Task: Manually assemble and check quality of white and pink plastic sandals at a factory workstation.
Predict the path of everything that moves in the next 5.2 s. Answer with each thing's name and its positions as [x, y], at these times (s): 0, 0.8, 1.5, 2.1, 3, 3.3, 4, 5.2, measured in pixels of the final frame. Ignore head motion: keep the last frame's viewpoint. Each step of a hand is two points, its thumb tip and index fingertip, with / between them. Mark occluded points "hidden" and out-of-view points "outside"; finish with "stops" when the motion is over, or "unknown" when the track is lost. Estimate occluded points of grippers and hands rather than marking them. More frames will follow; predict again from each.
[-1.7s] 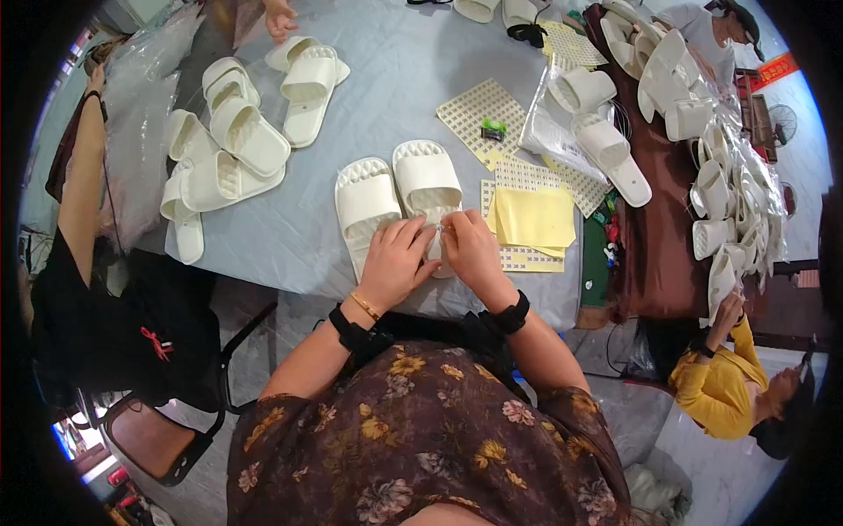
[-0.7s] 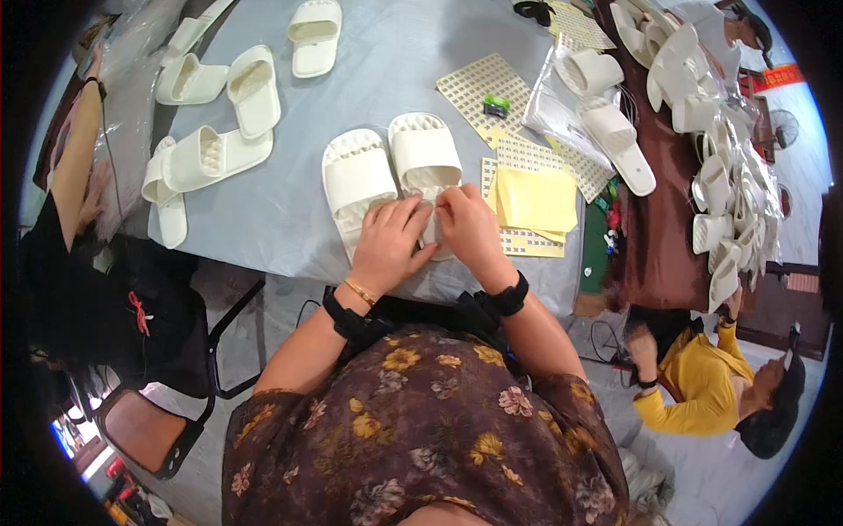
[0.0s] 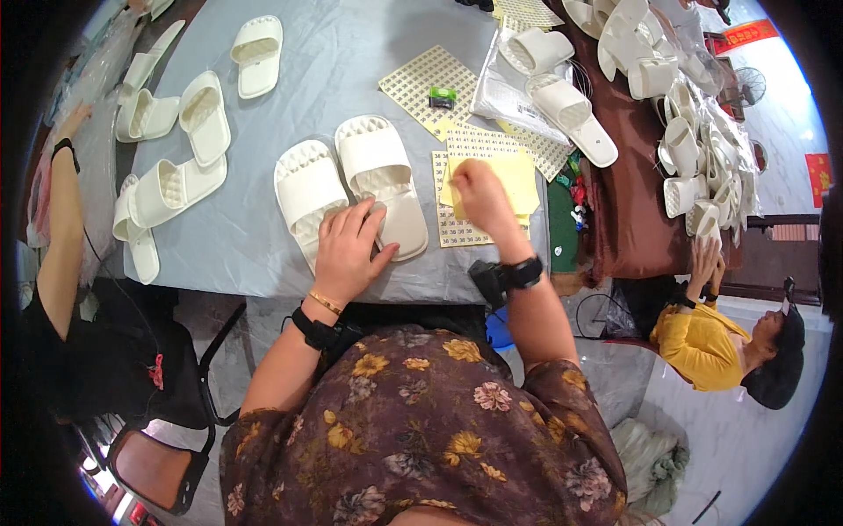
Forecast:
right hand: [452, 180]/[453, 180] [479, 169]/[481, 165] [477, 172]/[484, 161] [482, 165]/[484, 154] [451, 124]/[453, 126] [420, 171]/[423, 171] [400, 199]/[408, 202] [407, 194]/[413, 190]

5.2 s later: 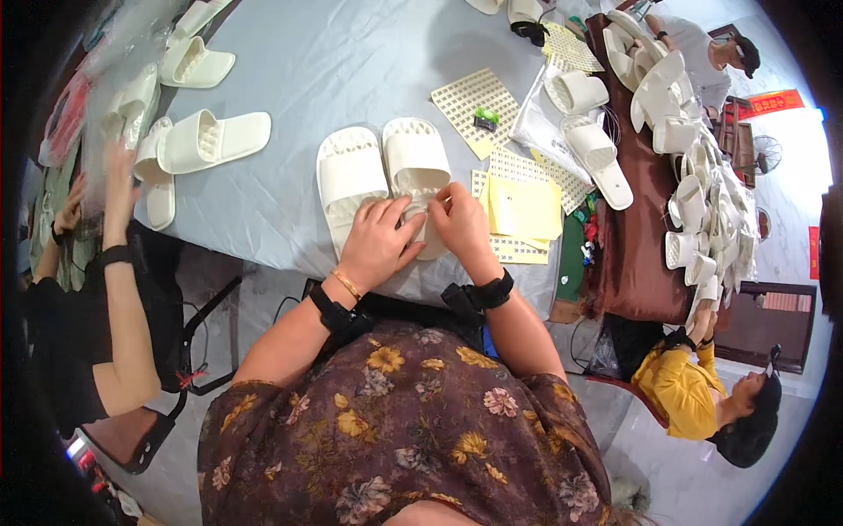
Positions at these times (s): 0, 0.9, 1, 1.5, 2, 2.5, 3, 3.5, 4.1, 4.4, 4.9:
white slide sandal: [352, 184] [331, 159] [279, 121] [221, 69] stops
white slide sandal: [418, 178] [395, 171] [344, 137] [263, 89] stops
white slide sandal: hidden hidden hidden [684, 251] [684, 251] [701, 238] [525, 245] [343, 182] [343, 194] [361, 192] [363, 176]
white slide sandal: hidden hidden hidden [714, 275] [714, 275] [696, 205] [672, 270] [448, 230] [412, 203] [429, 186] [435, 180]
left hand: [419, 243]/[421, 214] [402, 186]/[374, 174] [350, 140]/[329, 134] [290, 160]/[280, 139] [356, 239]/[345, 213] [378, 245]/[371, 216] [440, 297]/[412, 191] [350, 235]/[333, 193] [329, 235]/[311, 190] [353, 237]/[329, 190] [410, 234]/[416, 202]
right hand: [438, 201]/[444, 199] [441, 240]/[443, 237] [433, 237]/[435, 234] [637, 233]/[638, 231] [641, 199]/[660, 198] [736, 215]/[728, 209] [722, 308]/[706, 179] [439, 108]/[417, 93] [429, 198]/[439, 164] [448, 174]/[446, 152] [438, 208]/[439, 202]

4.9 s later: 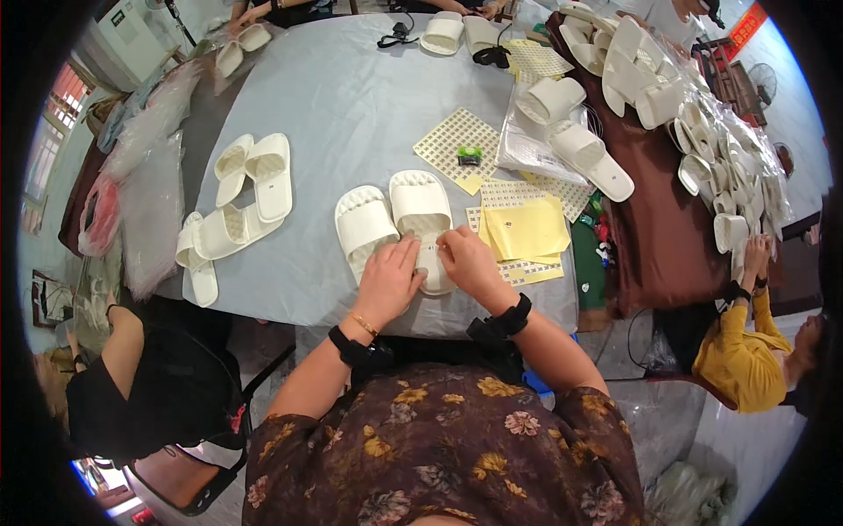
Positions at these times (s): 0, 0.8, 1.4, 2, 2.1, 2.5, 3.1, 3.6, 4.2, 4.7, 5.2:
left hand: [423, 277]/[422, 247] [405, 256]/[405, 239] [419, 263]/[420, 249] stops
right hand: [444, 248]/[445, 242] [437, 250]/[440, 245] [433, 252]/[437, 246] [525, 221]/[526, 222] [525, 220]/[526, 222] [523, 218]/[529, 214] [518, 212]/[528, 213] [516, 217]/[527, 214] [513, 218]/[528, 215] [487, 182]/[485, 179] [474, 176]/[473, 175]

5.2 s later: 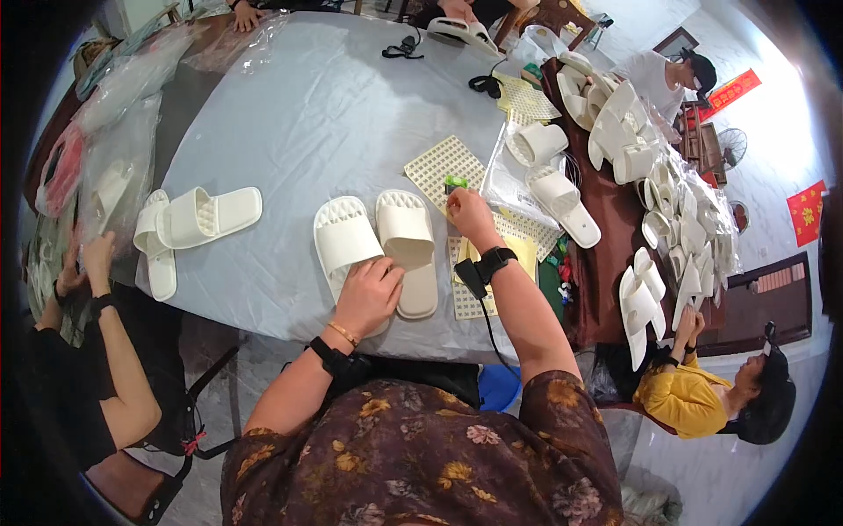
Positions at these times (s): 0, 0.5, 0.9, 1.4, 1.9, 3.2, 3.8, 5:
white slide sandal: [348, 247] [348, 247] [348, 247] [348, 247] [348, 247] [348, 247] [351, 256] [201, 160]
left hand: [399, 287]/[400, 272] [399, 287]/[400, 274] [404, 277]/[398, 266] [396, 277]/[395, 271] [398, 279]/[397, 273] [401, 291]/[398, 283] [392, 289]/[385, 269] [322, 254]/[312, 231]
right hand: [452, 205]/[451, 204] [458, 205]/[456, 205] [411, 258]/[413, 256] [407, 268]/[408, 264] [409, 269]/[412, 266] [416, 264]/[424, 258] [428, 289]/[431, 282] [505, 274]/[508, 266]

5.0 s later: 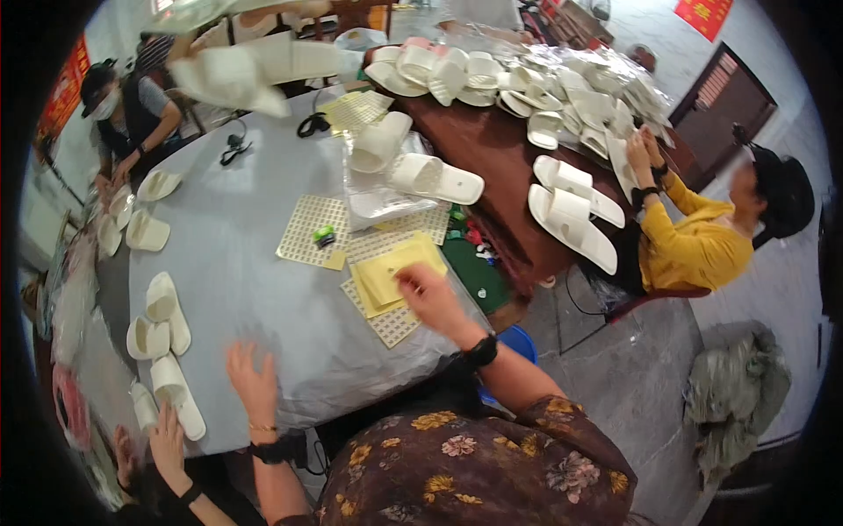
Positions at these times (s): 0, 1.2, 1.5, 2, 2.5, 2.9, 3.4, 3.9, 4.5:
white slide sandal with strap emblem: [573, 226] [486, 225] [313, 338] [264, 373] [262, 358] [275, 352] [265, 350] stops
white slide sandal with strap emblem: [580, 188] [507, 172] [315, 271] [302, 316] [300, 313] [311, 300] [306, 313] stops
left hand: [265, 360]/[247, 347] [341, 388]/[324, 366] [355, 392]/[318, 355] [285, 383]/[243, 370] [314, 375]/[299, 353] [351, 351]/[332, 332] [333, 360]/[316, 340] stops
right hand: [402, 283]/[400, 276] [524, 213]/[525, 210] [345, 303]/[349, 291] [344, 343]/[340, 302] [332, 331]/[325, 317] [345, 321]/[342, 318] [348, 316]/[348, 314] [401, 280]/[405, 276] [404, 271]/[409, 267]

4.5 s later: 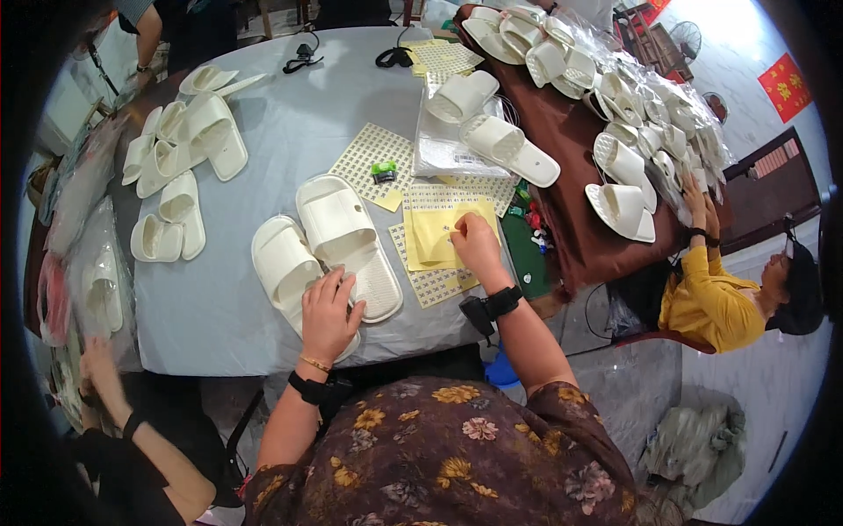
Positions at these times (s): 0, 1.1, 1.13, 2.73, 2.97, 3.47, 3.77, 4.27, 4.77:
right hand: [456, 231]/[461, 229] [458, 216]/[462, 216] [457, 217]/[459, 216] [438, 233]/[442, 232] [381, 257]/[384, 255] [371, 260]/[374, 255] [367, 259]/[372, 254] [369, 265]/[372, 257] [367, 255]/[368, 253]

